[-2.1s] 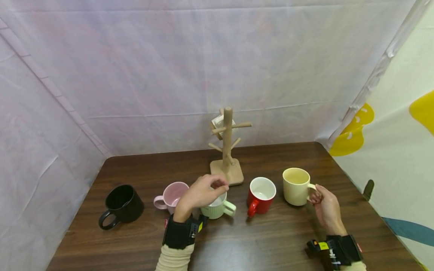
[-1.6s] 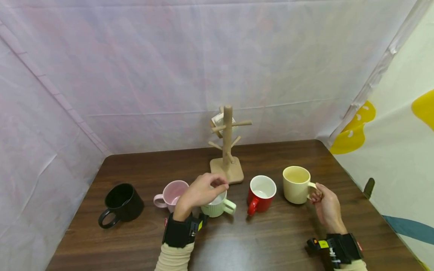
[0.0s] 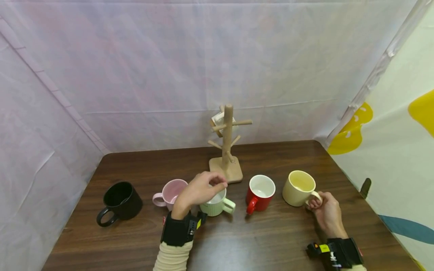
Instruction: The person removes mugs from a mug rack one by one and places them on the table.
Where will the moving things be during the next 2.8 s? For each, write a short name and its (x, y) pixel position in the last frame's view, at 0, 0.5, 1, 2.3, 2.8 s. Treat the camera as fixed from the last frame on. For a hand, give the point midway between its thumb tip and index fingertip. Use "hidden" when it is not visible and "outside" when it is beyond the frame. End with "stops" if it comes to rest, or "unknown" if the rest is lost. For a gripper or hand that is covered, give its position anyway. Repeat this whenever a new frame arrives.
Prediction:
right hand: (318, 197) (316, 197) (315, 193) (297, 157) (256, 154)

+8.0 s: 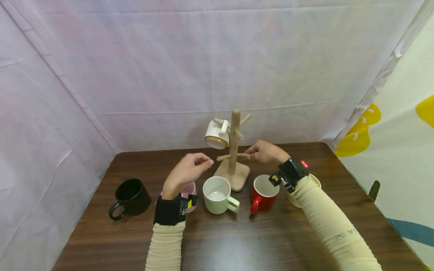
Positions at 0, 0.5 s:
left hand: (211, 163) (206, 148)

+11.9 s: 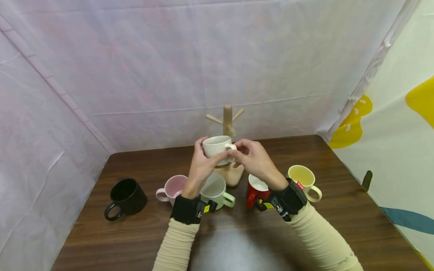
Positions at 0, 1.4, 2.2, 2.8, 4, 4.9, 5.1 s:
white ribbed mug: (218, 150) (221, 151) (227, 153) (235, 149) (244, 148) (256, 147) (259, 147)
left hand: (216, 144) (219, 146) (225, 150) (226, 153) (223, 154) stops
right hand: (227, 151) (230, 154) (238, 155) (247, 152) (255, 151) (269, 152) (271, 152)

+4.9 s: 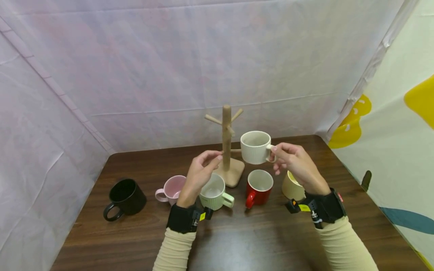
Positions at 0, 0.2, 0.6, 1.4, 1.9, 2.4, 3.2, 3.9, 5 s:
white ribbed mug: (255, 148) (258, 147) (265, 146) (276, 149) (283, 148) (290, 149) (305, 150) (318, 154) (329, 165)
right hand: (268, 152) (270, 152) (278, 152) (288, 155) (295, 155) (303, 157) (318, 158) (329, 162) (336, 173)

